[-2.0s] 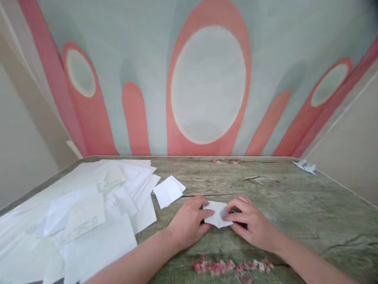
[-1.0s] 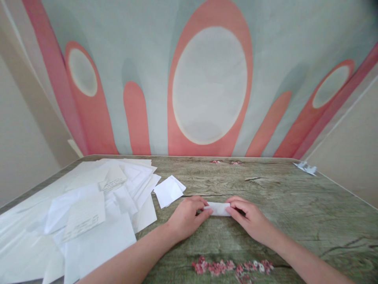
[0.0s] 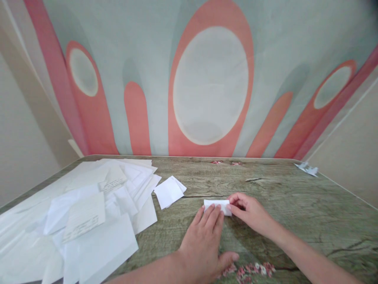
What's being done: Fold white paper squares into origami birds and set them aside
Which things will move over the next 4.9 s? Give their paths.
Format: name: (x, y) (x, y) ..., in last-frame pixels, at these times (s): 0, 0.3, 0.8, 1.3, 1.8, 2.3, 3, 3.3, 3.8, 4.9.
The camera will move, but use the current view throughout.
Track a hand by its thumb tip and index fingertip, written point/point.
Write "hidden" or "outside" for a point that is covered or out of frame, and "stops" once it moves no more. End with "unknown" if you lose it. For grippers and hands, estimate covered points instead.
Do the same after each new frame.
right hand: (229, 207)/(230, 206) (227, 205)/(222, 204) (221, 201)/(218, 205) (220, 202)/(217, 205) (221, 204)/(217, 207) (230, 200)/(222, 202) (235, 204)/(228, 205) (232, 207)/(226, 204) (230, 214)/(227, 207) (225, 210)/(216, 205)

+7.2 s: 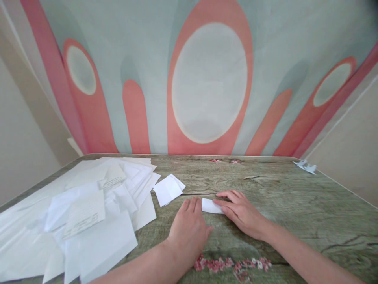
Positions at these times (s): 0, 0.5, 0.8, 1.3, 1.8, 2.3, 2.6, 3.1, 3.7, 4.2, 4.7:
left hand: (211, 226)/(203, 206) (222, 238)/(215, 210) (223, 234)/(213, 205) (224, 235)/(213, 206) (221, 234)/(212, 207) (219, 231)/(216, 208) (216, 224)/(211, 210) (206, 208)/(205, 192) (206, 200)/(203, 205) (209, 206)/(205, 191) (210, 204)/(206, 192)
right hand: (224, 210)/(214, 203) (225, 211)/(214, 200) (222, 222)/(214, 208) (220, 224)/(213, 210) (227, 222)/(226, 215) (225, 209)/(218, 198) (218, 209)/(215, 197) (217, 208)/(224, 212) (214, 201)/(219, 210) (214, 198)/(215, 211) (220, 195)/(219, 192)

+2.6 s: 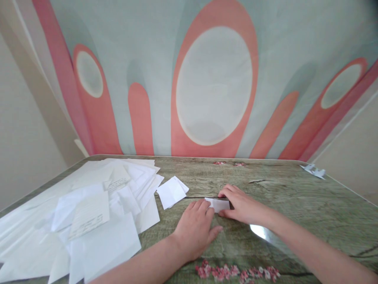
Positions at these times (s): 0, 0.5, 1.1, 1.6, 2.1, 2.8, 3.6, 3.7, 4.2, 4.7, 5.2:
small folded white paper: (217, 205) (220, 206) (217, 206) (214, 204) (215, 206) (217, 208) (217, 210) (217, 210) (214, 211) (213, 210) (211, 209)
left hand: (221, 229)/(216, 214) (211, 213)/(209, 196) (211, 204)/(208, 209) (214, 210)/(210, 194) (215, 208)/(211, 196) (216, 210)/(212, 198) stops
right hand: (223, 213)/(220, 200) (222, 213)/(229, 217) (219, 205)/(224, 215) (219, 202)/(220, 215) (225, 199)/(224, 196) (225, 197)/(227, 197) (227, 194)/(228, 195) (228, 195)/(228, 196) (225, 199)/(227, 197) (224, 201)/(226, 201) (224, 201)/(226, 202)

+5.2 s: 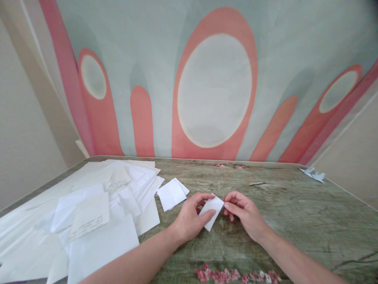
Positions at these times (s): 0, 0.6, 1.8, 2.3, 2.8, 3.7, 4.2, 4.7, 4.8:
small folded white paper: (211, 211) (211, 211) (216, 206) (214, 205) (216, 210) (219, 215) (213, 208) (215, 214) (215, 214)
left hand: (215, 213)/(214, 200) (215, 213)/(214, 198) (217, 213)/(218, 200) (214, 209)/(215, 198) (218, 216)/(221, 201) (219, 222)/(222, 199) (211, 206)/(215, 194) (216, 210)/(219, 199) (217, 209)/(219, 200)
right hand: (224, 203)/(227, 204) (224, 204)/(225, 206) (225, 202)/(222, 201) (220, 213)/(215, 208) (223, 205)/(220, 213) (223, 202)/(222, 213) (222, 210)/(222, 208) (224, 212)/(213, 208) (223, 211)/(214, 208)

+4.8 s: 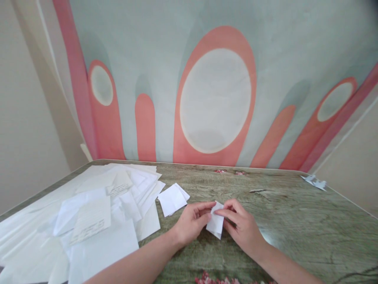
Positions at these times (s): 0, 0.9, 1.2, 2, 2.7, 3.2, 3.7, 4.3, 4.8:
small folded white paper: (216, 220) (221, 223) (220, 219) (213, 214) (212, 215) (211, 216) (210, 216) (211, 209) (212, 208)
left hand: (217, 215)/(220, 206) (219, 219)/(222, 214) (218, 216)/(221, 210) (208, 217)/(212, 211) (207, 215)/(210, 208) (210, 214)/(211, 212) (206, 213)/(207, 205) (197, 195)/(200, 195) (209, 210)/(209, 200)
right hand: (223, 218)/(214, 214) (223, 217)/(219, 216) (224, 212)/(220, 213) (226, 215)/(224, 202) (230, 213)/(226, 214) (222, 213)/(219, 209) (222, 215)/(219, 211) (225, 210)/(222, 207) (226, 212)/(221, 209)

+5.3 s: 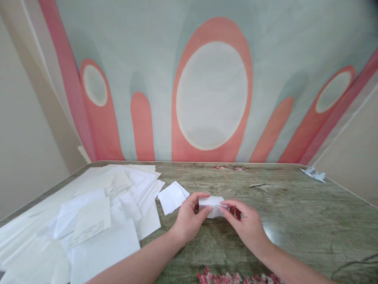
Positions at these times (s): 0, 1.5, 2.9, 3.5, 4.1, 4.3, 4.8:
small folded white paper: (211, 207) (209, 208) (211, 213) (217, 220) (218, 209) stops
left hand: (212, 209)/(208, 198) (214, 208)/(207, 195) (212, 207)/(213, 206) (216, 212)/(217, 216) (211, 206)/(211, 202) (214, 210)/(215, 203) (215, 217)/(215, 210)
right hand: (224, 210)/(221, 207) (222, 212)/(217, 214) (222, 213)/(220, 218) (223, 213)/(221, 219) (227, 206)/(225, 211) (228, 206)/(225, 210) (226, 211)/(222, 211)

